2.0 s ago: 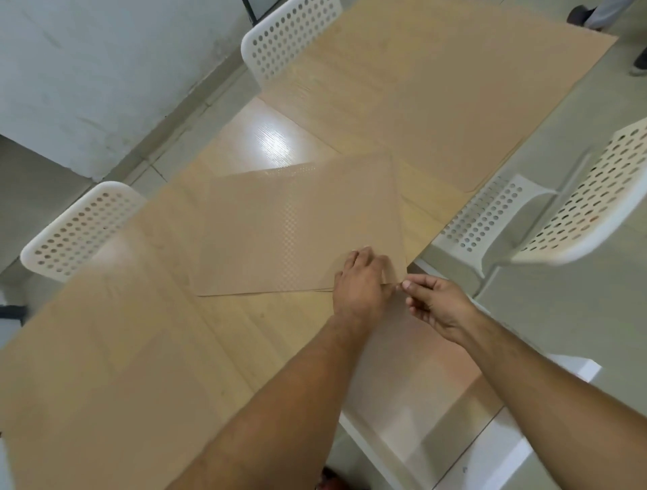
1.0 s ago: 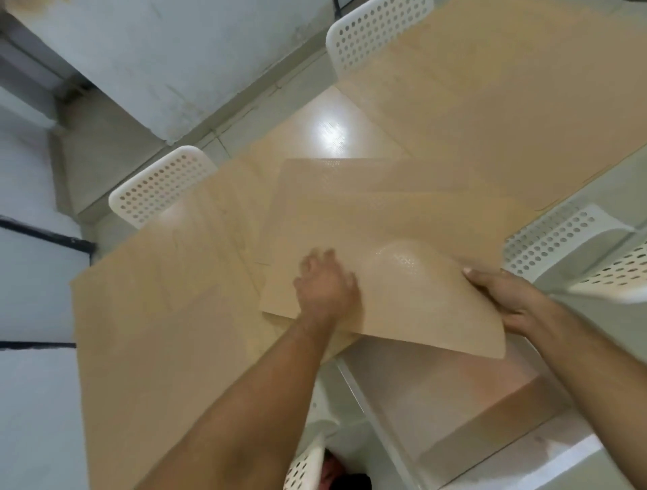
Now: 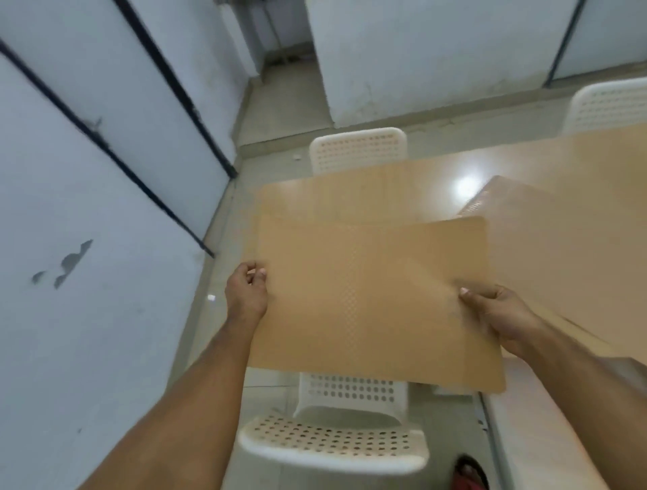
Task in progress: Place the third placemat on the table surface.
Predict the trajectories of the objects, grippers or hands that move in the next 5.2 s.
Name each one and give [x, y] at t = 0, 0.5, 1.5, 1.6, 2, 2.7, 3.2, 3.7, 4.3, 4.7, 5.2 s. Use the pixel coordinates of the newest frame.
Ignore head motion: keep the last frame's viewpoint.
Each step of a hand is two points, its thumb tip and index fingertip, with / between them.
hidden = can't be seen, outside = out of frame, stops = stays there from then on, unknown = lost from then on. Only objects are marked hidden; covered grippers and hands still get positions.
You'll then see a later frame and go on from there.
tan rectangular placemat: [372, 298] [106, 332] [147, 153] [166, 133] [254, 91] [322, 90] [295, 144] [306, 174] [309, 182] stops
left hand: [261, 269]/[259, 265] [24, 350]/[25, 346] [104, 147]/[107, 148] [130, 122]/[134, 124] [244, 64]/[248, 65] [367, 59]/[370, 62] [370, 129]/[378, 133] [380, 173]/[390, 180] [377, 195]/[402, 201] [360, 199]/[382, 209] [364, 201]/[383, 210]
right hand: [461, 290]/[454, 292] [192, 288]/[193, 288] [198, 144]/[203, 147] [215, 132]/[219, 134] [290, 116]/[291, 117] [313, 138]/[315, 140] [258, 185]/[261, 186] [265, 207]/[265, 216] [269, 206]/[249, 219] [289, 199]/[275, 218] [291, 201]/[276, 220]

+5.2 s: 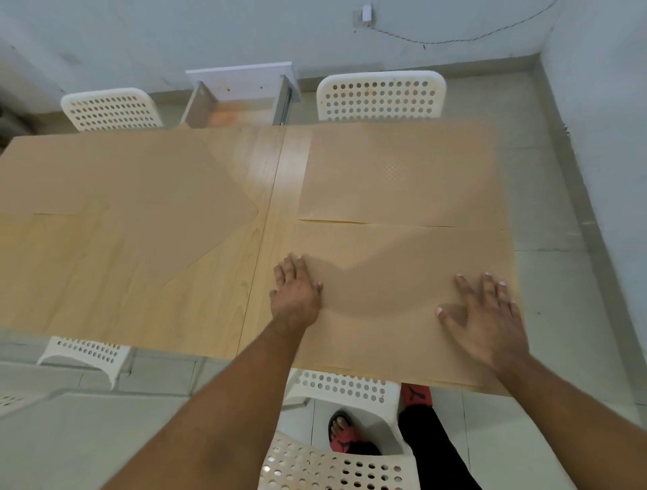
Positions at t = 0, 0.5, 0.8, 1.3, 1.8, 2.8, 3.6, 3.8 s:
left hand: [318, 280]/[296, 256] [320, 280]/[300, 255] [320, 280]/[300, 255] [345, 272]/[330, 250] [444, 294]/[434, 270] [374, 311]/[357, 282] [326, 271]/[313, 248] [336, 270]/[324, 247]
right hand: [441, 307]/[462, 274] [444, 308]/[465, 275] [444, 309]/[466, 275] [448, 292]/[472, 263] [451, 265]/[463, 244] [419, 318]/[429, 288] [352, 271]/[359, 243] [354, 269]/[359, 242]

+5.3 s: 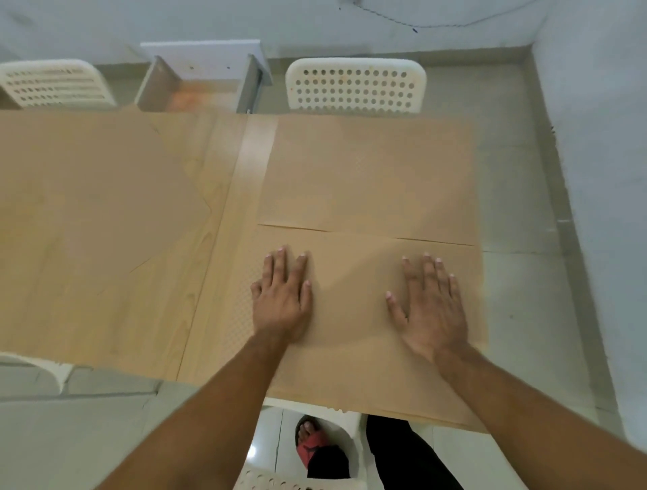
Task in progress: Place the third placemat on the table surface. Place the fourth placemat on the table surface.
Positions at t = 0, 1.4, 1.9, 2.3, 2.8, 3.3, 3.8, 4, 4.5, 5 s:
tan rectangular placemat: [119, 192] [119, 192] [110, 190] [108, 191] [103, 185] [102, 193] [98, 237] [91, 254] [59, 263] outside
left hand: [307, 280]/[298, 252] [68, 303]/[79, 279] [122, 270]/[128, 234] [120, 270]/[129, 237] [116, 241]/[130, 226] [80, 270]/[116, 239] [20, 199]/[6, 187] [7, 223]/outside outside outside
right hand: [393, 292]/[410, 259] [133, 261]/[146, 269] [147, 253]/[147, 259] [142, 243]/[127, 252] [120, 236]/[127, 239] [132, 233]/[146, 237] [118, 252]/[120, 251] [98, 258]/[107, 258] [93, 260]/[99, 267] outside

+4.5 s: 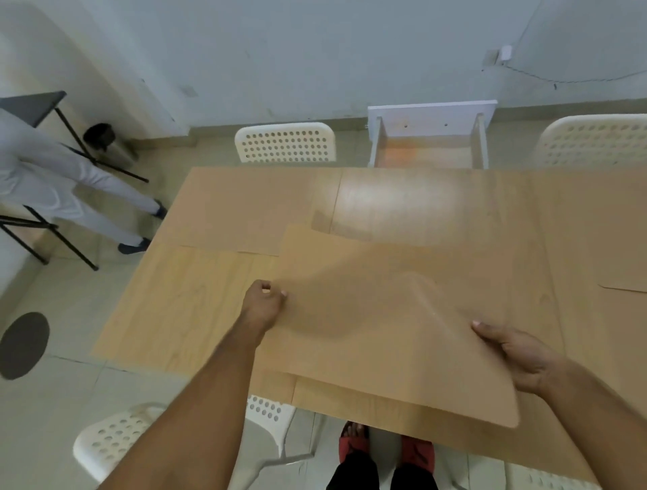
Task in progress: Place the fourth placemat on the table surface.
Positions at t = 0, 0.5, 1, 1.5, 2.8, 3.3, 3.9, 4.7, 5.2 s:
tan rectangular placemat: [392, 323] [249, 370] [92, 403] [169, 335] [212, 310] [214, 310] [219, 306] stops
left hand: [283, 290]/[278, 289] [135, 376]/[132, 366] outside [69, 318]/[65, 313] [136, 297]/[132, 282] [136, 298]/[131, 281] [193, 296]/[198, 273] [183, 339]/[190, 311] [152, 323]/[154, 296]
right hand: [469, 326]/[453, 331] [324, 330]/[323, 332] [160, 377]/[173, 369] [219, 318]/[253, 314] [224, 311]/[254, 288] [221, 310]/[253, 287] [227, 282]/[259, 262] [226, 334]/[248, 310] [179, 309]/[203, 285]

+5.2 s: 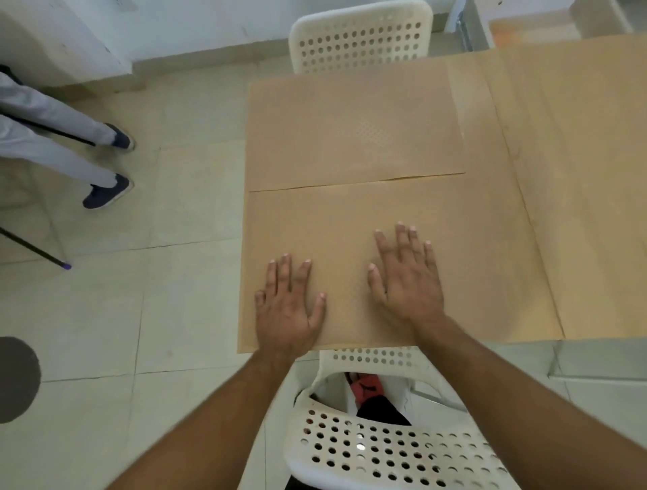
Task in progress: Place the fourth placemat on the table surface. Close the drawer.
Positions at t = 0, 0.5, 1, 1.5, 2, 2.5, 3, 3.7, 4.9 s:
left hand: [320, 293]/[302, 260] [299, 230]/[285, 206] [311, 254]/[304, 228] [314, 249]/[306, 220] [318, 254]/[301, 218] [29, 234]/outside outside outside outside
right hand: [374, 264]/[384, 227] [311, 241]/[318, 213] [312, 240]/[316, 211] [404, 219]/[419, 191] [343, 243]/[362, 195] [59, 217]/[98, 144] outside outside outside

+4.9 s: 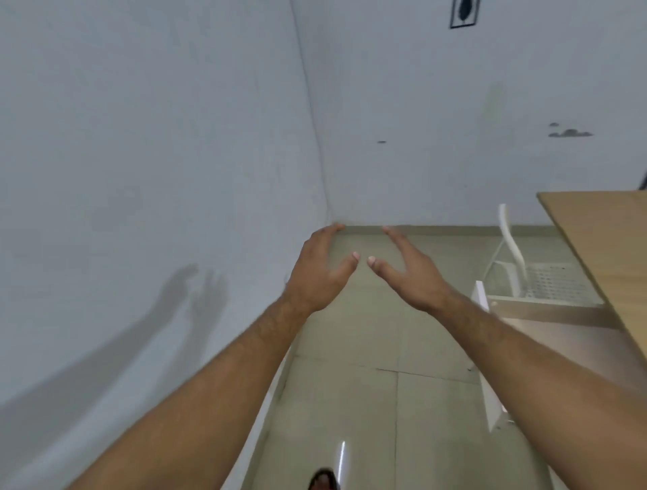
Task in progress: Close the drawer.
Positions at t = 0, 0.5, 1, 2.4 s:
left hand: [357, 253]/[344, 224] [424, 250]/[428, 242] [469, 296]/[462, 309] [626, 298]/[618, 323]
right hand: [370, 256]/[384, 225] [432, 264]/[453, 266] [482, 349]/[477, 357] [627, 353]/[642, 369]

